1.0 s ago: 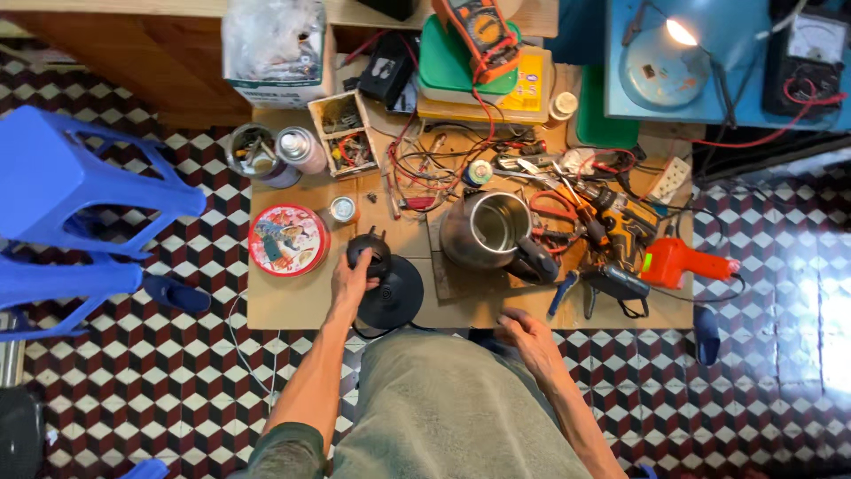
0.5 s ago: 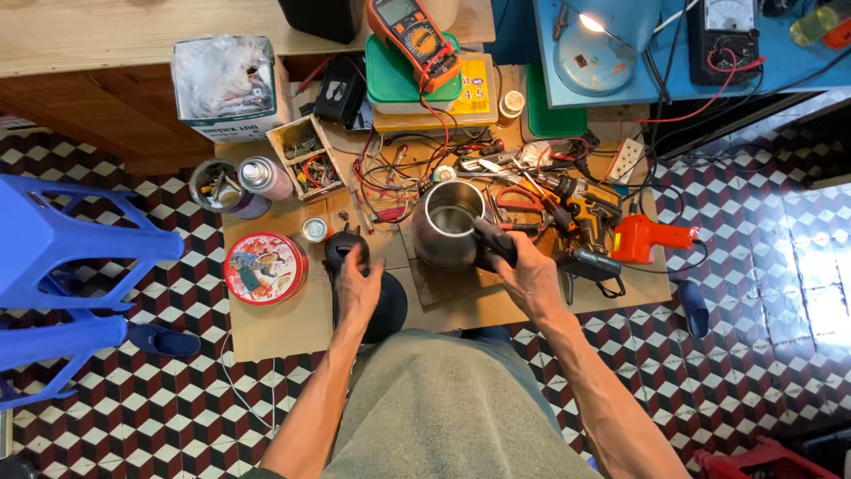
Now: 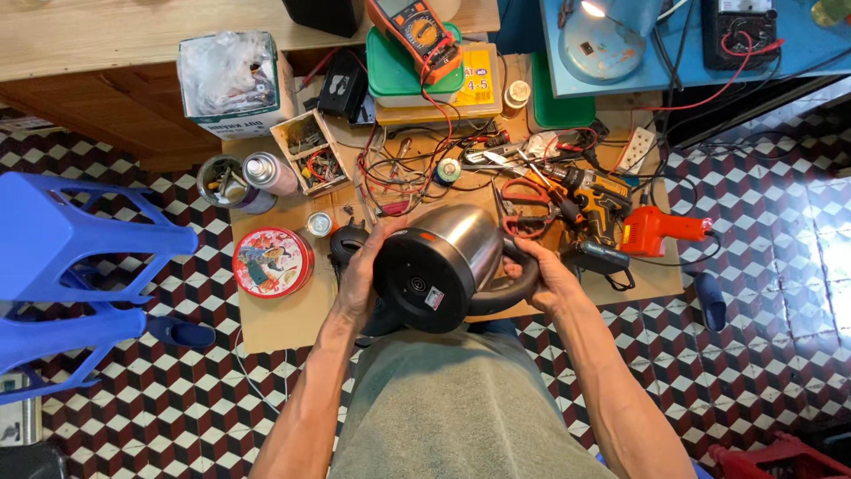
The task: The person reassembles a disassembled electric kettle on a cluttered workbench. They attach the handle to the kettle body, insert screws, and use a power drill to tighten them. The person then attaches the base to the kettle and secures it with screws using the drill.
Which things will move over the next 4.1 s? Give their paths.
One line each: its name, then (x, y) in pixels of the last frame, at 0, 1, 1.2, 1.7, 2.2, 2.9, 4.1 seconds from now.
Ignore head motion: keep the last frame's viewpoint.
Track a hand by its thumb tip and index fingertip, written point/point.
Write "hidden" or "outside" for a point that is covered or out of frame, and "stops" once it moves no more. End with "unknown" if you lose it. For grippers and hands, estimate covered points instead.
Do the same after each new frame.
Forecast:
stainless steel electric kettle: (441, 263) (452, 260) (457, 260) (469, 286) (468, 234) (455, 225) (446, 219)
yellow and black cordless drill: (598, 193) (598, 193) (598, 193) (598, 193) (598, 193) (600, 177) (616, 193)
left hand: (375, 227)/(405, 223) (398, 228)/(410, 233) (426, 265)/(412, 256) (462, 235)/(462, 227) (406, 200)/(422, 209) (395, 214)/(405, 230) (385, 214)/(383, 245)
right hand: (518, 237)/(506, 246) (506, 233)/(498, 228) (486, 229)/(496, 184) (427, 228)/(436, 218) (600, 204)/(606, 201) (576, 217)/(581, 212) (586, 231)/(582, 204)

